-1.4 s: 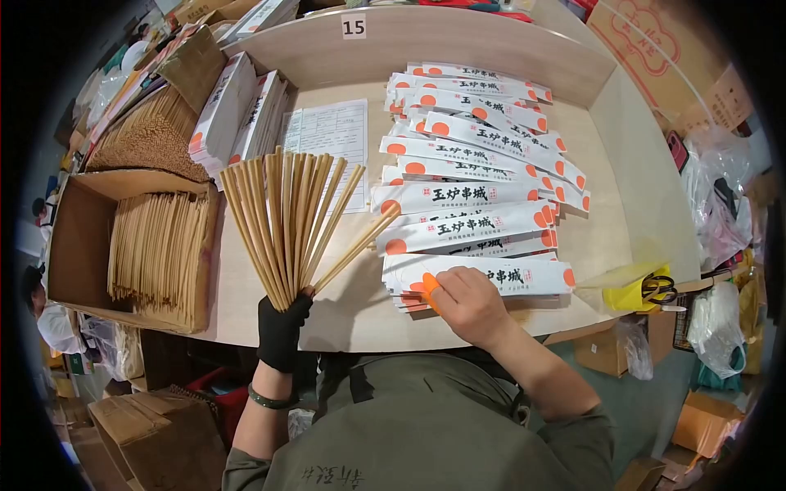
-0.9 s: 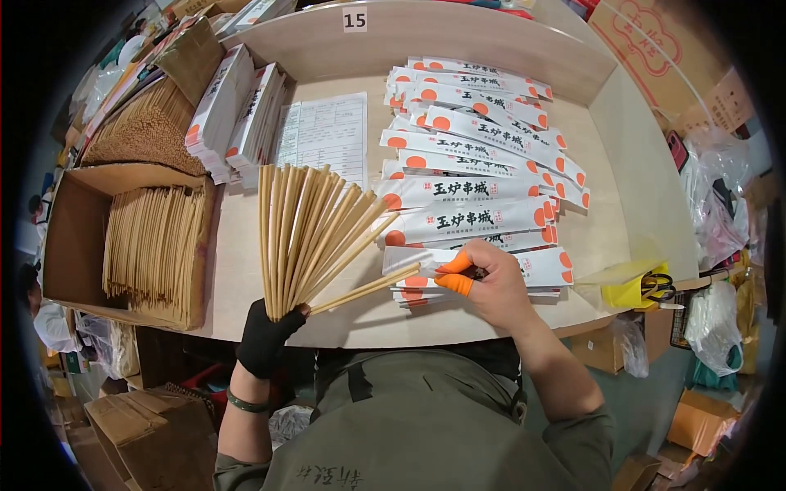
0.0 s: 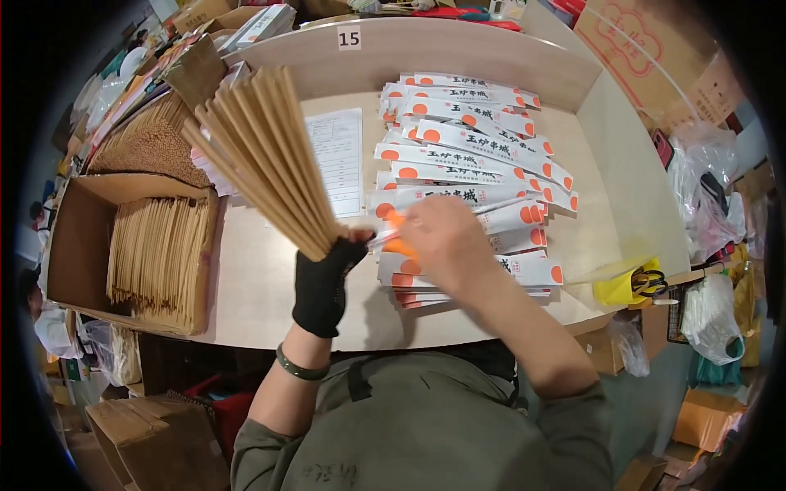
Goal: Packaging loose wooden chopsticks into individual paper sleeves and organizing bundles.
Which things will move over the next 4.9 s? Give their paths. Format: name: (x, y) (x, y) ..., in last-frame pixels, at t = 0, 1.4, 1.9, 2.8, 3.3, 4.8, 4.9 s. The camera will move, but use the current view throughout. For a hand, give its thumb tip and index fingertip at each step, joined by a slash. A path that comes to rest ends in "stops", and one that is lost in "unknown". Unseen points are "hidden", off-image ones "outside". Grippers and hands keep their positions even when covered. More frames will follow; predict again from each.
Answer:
bunch of wooden chopsticks: (276, 160) (277, 248) (288, 175) (274, 232) (267, 252) (275, 246) (279, 247)
white printed paper sleeve: (461, 218) (455, 198) stops
white printed paper sleeve: (479, 270) (483, 245) (462, 255) (464, 217) (464, 217) hidden hidden
white printed paper sleeve: hidden hidden (479, 270) (487, 244) (486, 249) (475, 232) (475, 232)
left hand: (350, 241)/(348, 238) (301, 312)/(297, 307) (357, 267)/(359, 262) (302, 296)/(300, 296) (300, 305)/(288, 296) (301, 306)/(299, 303) (300, 307)/(299, 304)
right hand: (411, 254)/(403, 233) (444, 264)/(459, 262) (388, 293)/(379, 278) (436, 266)/(450, 265) (440, 266)/(450, 265) (437, 260)/(448, 261) (439, 259)/(449, 259)

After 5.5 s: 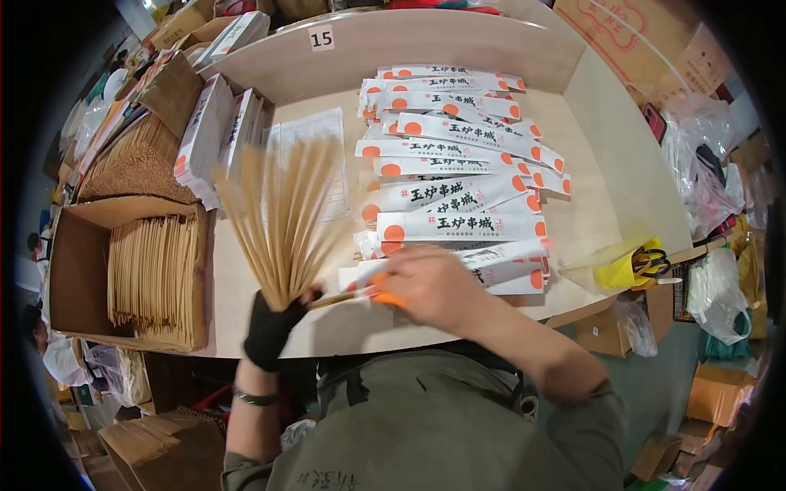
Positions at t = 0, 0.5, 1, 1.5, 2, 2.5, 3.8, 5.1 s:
bunch of wooden chopsticks: (280, 221) (274, 196) (261, 234) (286, 234) (269, 196) (256, 231) (350, 169) hidden
white printed paper sleeve: (461, 264) (464, 196) (464, 196) (464, 196) (464, 196) (464, 196) hidden hidden
white printed paper sleeve: hidden (455, 272) (469, 253) (461, 258) (467, 181) (467, 181) hidden hidden
white printed paper sleeve: hidden hidden hidden hidden (465, 271) (473, 232) hidden hidden
left hand: (314, 293)/(313, 293) (311, 260)/(313, 261) (295, 299)/(292, 300) (297, 302)/(298, 299) (311, 258)/(315, 256) (293, 288)/(288, 286) (353, 200)/(340, 192) (553, 179)/(545, 174)
right hand: (388, 296)/(388, 286) (417, 298)/(414, 290) (428, 268)/(439, 264) (424, 276)/(426, 262) (412, 293)/(405, 279) (426, 252)/(439, 251) (401, 174)/(436, 94) (678, 201)/(672, 211)

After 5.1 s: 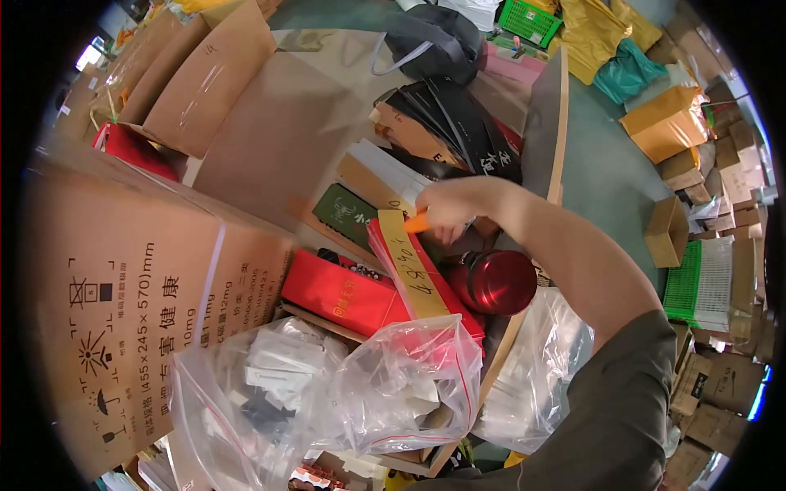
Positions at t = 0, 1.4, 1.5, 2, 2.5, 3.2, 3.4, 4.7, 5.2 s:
stack of red paper sleeves: (418, 282) outside (155, 474) hidden hidden hidden hidden hidden hidden
left hand: outside/(307, 489) outside outside outside outside outside outside outside outside
right hand: (415, 233)/(424, 230) outside (155, 468)/(149, 472) outside outside outside outside outside (456, 422)/(455, 413)

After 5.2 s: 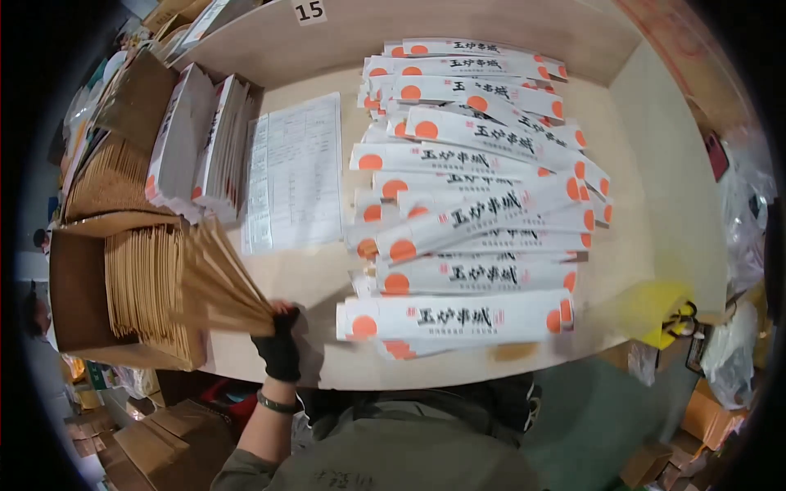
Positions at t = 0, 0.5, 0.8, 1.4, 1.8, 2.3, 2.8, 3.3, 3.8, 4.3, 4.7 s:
bunch of wooden chopsticks: (224, 282) (289, 196) (349, 168) (304, 249) (324, 272) (297, 269) (284, 276) (294, 299) (270, 258) (255, 294) (261, 296)
white printed paper sleeve: (481, 212) (481, 212) (478, 207) (496, 176) stops
white printed paper sleeve: (457, 318) (457, 318) (457, 318) (457, 318) (485, 317) (483, 319) (480, 304) (486, 312) (483, 265) stops
white printed paper sleeve: hidden hidden hidden hidden hidden hidden hidden hidden (477, 324) (492, 307) (491, 317)
left hand: (282, 309)/(277, 312) (324, 286)/(326, 273) (369, 253)/(368, 235) (364, 315)/(354, 288) (382, 334)/(380, 319) (304, 316)/(298, 315) (303, 336)/(304, 338) (294, 350)/(286, 334) (312, 320)/(315, 317) (290, 349)/(287, 349) (274, 345)/(265, 339)
right hand: (539, 373)/(542, 366) (546, 381)/(552, 371) (455, 232)/(448, 212) (449, 344)/(423, 294) (436, 351)/(407, 311) (436, 352)/(427, 335) (428, 327)/(445, 323) (419, 351)/(428, 337) (430, 343)/(427, 335) (438, 323)/(453, 319) (438, 340)/(446, 328)

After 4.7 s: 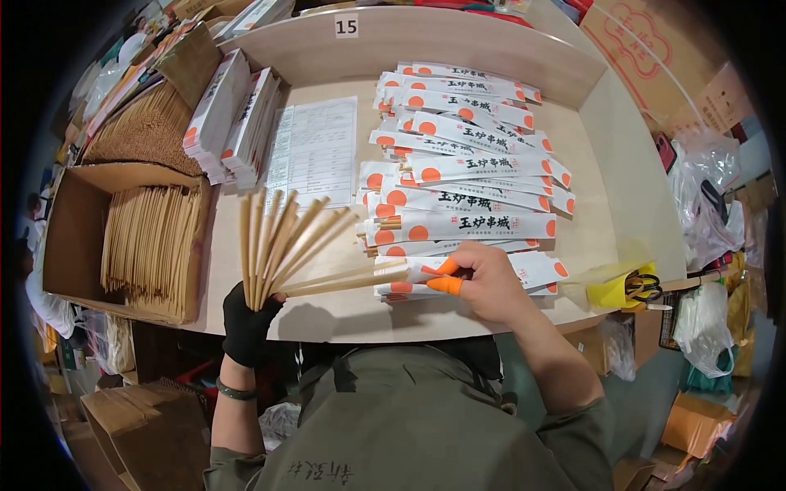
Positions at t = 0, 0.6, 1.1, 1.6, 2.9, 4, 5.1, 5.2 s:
bunch of wooden chopsticks: (276, 248) (287, 173) (306, 152) (251, 138) (273, 210) (267, 233) (286, 224) (282, 224)
white printed paper sleeve: (479, 260) (460, 204) (450, 176) (444, 168) (455, 175) stops
white printed paper sleeve: hidden (459, 273) (459, 273) (459, 273) (447, 284) (467, 221) hidden hidden
white printed paper sleeve: hidden hidden hidden hidden (465, 265) (474, 249) (468, 209) (468, 209)
left hand: (280, 295)/(271, 290) (331, 231)/(336, 230) (345, 207)/(355, 208) (312, 192)/(320, 197) (322, 283)/(326, 274) (283, 301)/(283, 303) (297, 283)/(295, 283) (294, 285)/(291, 286)
right hand: (434, 285)/(440, 277) (466, 228)/(468, 208) (469, 217)/(462, 201) (457, 217)/(456, 200) (387, 307)/(392, 294) (438, 268)/(453, 266) (429, 277)/(442, 272) (432, 272)/(447, 267)

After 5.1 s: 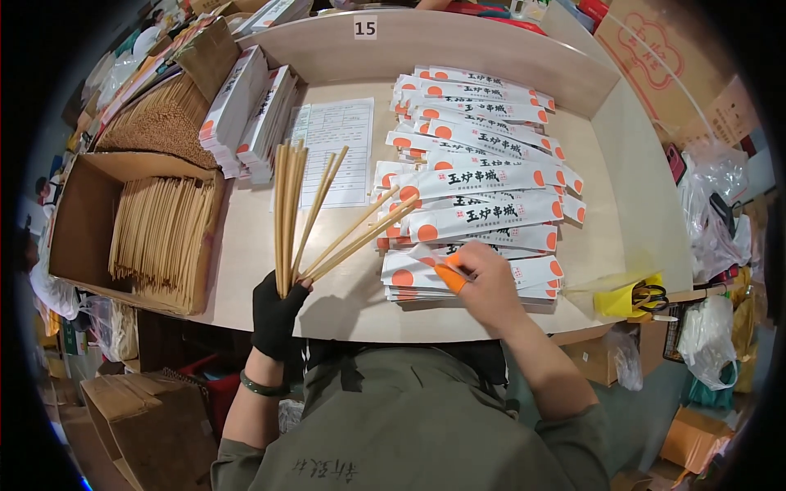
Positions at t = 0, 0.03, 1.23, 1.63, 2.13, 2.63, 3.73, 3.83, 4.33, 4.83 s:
bunch of wooden chopsticks: (298, 221) (294, 221) (285, 170) (299, 201) (295, 239) (269, 169) (293, 231) (294, 234) (326, 170) (322, 216)
white printed paper sleeve: (479, 264) (481, 255) (454, 244) (480, 215) (480, 215) hidden hidden hidden hidden hidden
white printed paper sleeve: hidden hidden hidden (475, 280) (487, 256) (467, 214) (478, 202) stops
white printed paper sleeve: hidden hidden hidden hidden hidden (471, 279) (481, 244) (482, 249) (459, 245) (461, 229)
left hand: (307, 280)/(305, 280) (304, 282)/(301, 283) (328, 246)/(339, 239) (316, 257)/(322, 258) (293, 291)/(289, 293) (327, 236)/(336, 235) (294, 294)/(295, 294) (294, 296)/(295, 296) (335, 241)/(346, 234) (327, 272)/(333, 272)
right hand: (439, 280)/(452, 275) (442, 275)/(457, 271) (402, 266)/(404, 252) (429, 295)/(433, 293) (442, 271)/(459, 270) (419, 256)/(422, 233) (444, 267)/(457, 264) (444, 268)/(457, 265) (397, 275)/(389, 254) (425, 299)/(430, 294)

